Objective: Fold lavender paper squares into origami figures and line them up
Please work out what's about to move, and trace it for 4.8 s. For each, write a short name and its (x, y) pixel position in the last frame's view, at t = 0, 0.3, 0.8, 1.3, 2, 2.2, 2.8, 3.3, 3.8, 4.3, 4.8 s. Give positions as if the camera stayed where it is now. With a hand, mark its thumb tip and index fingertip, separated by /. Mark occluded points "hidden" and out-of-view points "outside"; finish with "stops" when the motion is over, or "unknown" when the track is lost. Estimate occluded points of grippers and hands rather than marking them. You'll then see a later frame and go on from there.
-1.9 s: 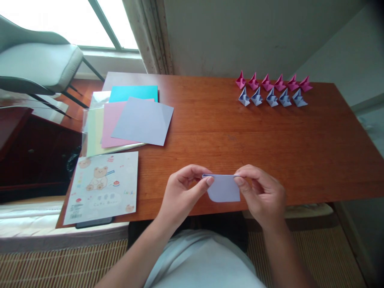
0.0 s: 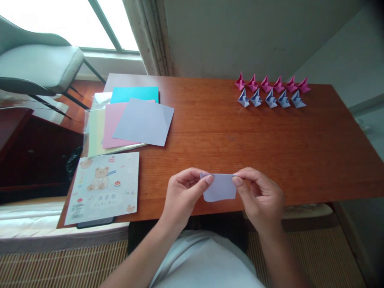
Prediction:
folded lavender paper sheet: (220, 187) (219, 189) (218, 190) (222, 187) (227, 180) (228, 179) (224, 184) (219, 194) (217, 188) (214, 188) (216, 192)
left hand: (214, 177)/(210, 181) (210, 174)/(207, 177) (205, 171)/(202, 176) (211, 178)/(206, 188) (216, 178)/(215, 185) (216, 179)/(213, 190) (213, 179)/(210, 188) (204, 176)/(195, 196) (204, 175)/(200, 190) (206, 174)/(204, 185) (209, 179)/(206, 191)
right hand: (234, 179)/(234, 182) (233, 179)/(233, 182) (233, 179)/(233, 183) (235, 174)/(236, 178) (243, 168)/(243, 172) (245, 167)/(245, 170) (238, 171)/(239, 173) (229, 177)/(230, 183) (231, 174)/(230, 178) (228, 176)/(226, 180) (216, 182)/(218, 183)

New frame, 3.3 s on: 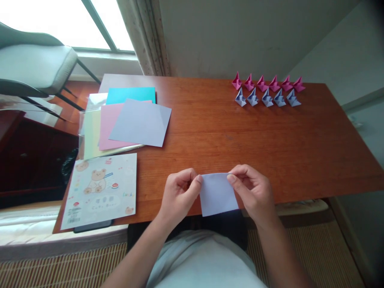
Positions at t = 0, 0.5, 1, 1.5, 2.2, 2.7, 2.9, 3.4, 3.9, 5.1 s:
folded lavender paper sheet: (218, 194) (216, 188) (213, 188) (215, 192) (214, 202) (209, 191) (209, 189) (205, 184) (207, 177) (210, 182)
left hand: (203, 176)/(194, 196) (203, 175)/(199, 190) (204, 174)/(203, 185) (207, 179)/(205, 191) (210, 182)/(203, 199) (200, 172)/(199, 186) (199, 171)/(197, 184) (194, 168)/(195, 176) (193, 167)/(193, 159) (198, 173)/(199, 164)
right hand: (228, 176)/(229, 182) (229, 173)/(229, 177) (226, 175)/(225, 179) (215, 182)/(216, 182) (213, 185)/(214, 192) (220, 176)/(221, 182) (220, 174)/(219, 178) (211, 179)/(209, 182) (221, 173)/(218, 178) (230, 168)/(222, 177)

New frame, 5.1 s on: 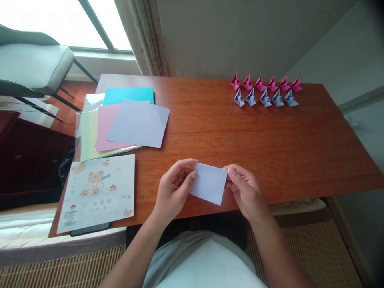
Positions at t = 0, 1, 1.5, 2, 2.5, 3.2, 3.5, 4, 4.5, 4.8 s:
folded lavender paper sheet: (209, 183) (209, 183) (212, 181) (205, 175) (208, 175) (208, 176) (206, 178) stops
left hand: (197, 174)/(198, 165) (197, 174)/(198, 165) (217, 195)/(213, 168) (187, 172)/(185, 156) (193, 179)/(201, 168) stops
right hand: (229, 169)/(221, 178) (222, 176)/(221, 186) (221, 182)/(221, 195) (226, 168)/(225, 173) (225, 166)/(225, 167) (226, 174)/(216, 166) (224, 186)/(211, 182) (220, 189)/(210, 185) stops

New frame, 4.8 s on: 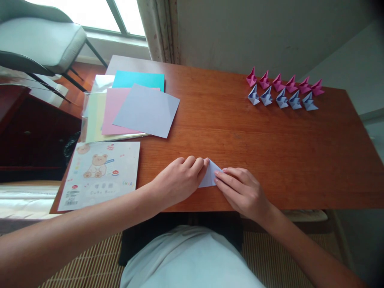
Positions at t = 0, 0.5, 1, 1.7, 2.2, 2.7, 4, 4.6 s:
left hand: (197, 174)/(207, 161) (201, 178)/(205, 171) (202, 186)/(212, 175) (203, 185)/(210, 174) stops

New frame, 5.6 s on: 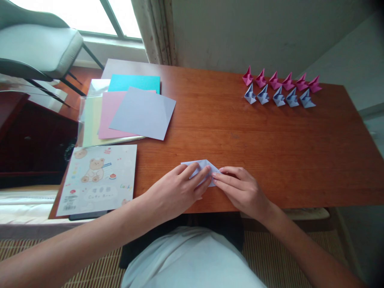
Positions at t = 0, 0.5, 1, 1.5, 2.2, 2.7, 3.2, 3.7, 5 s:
left hand: (200, 191)/(211, 178) (200, 191)/(210, 179) (200, 189)/(209, 178) (200, 189)/(210, 178) (199, 188)/(209, 179) (199, 187)/(208, 179) (200, 186)/(206, 181) (203, 181)/(210, 175) (194, 178)/(203, 166)
right hand: (222, 187)/(211, 184) (211, 159)/(215, 162) (210, 159)/(216, 160) (225, 170)/(232, 169) (226, 175)/(237, 176) (241, 183)/(249, 183) (217, 176)/(216, 167) (220, 180)/(218, 181) (228, 167)/(226, 161)

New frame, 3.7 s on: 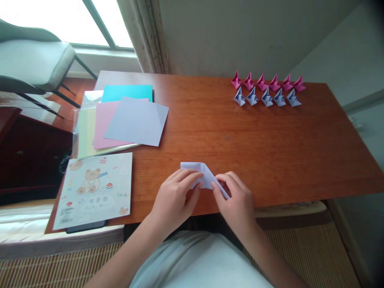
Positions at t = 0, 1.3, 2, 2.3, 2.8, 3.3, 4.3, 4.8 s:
left hand: (199, 184)/(205, 178) (190, 181)/(199, 169) (190, 180)/(198, 167) (190, 180)/(199, 167) (190, 180)/(199, 167) (194, 194)/(202, 183) (195, 191)/(203, 180) (197, 192)/(206, 178)
right hand: (216, 182)/(213, 183) (223, 168)/(221, 163) (221, 170)/(218, 168) (219, 182)/(210, 176) (214, 191)/(207, 186) stops

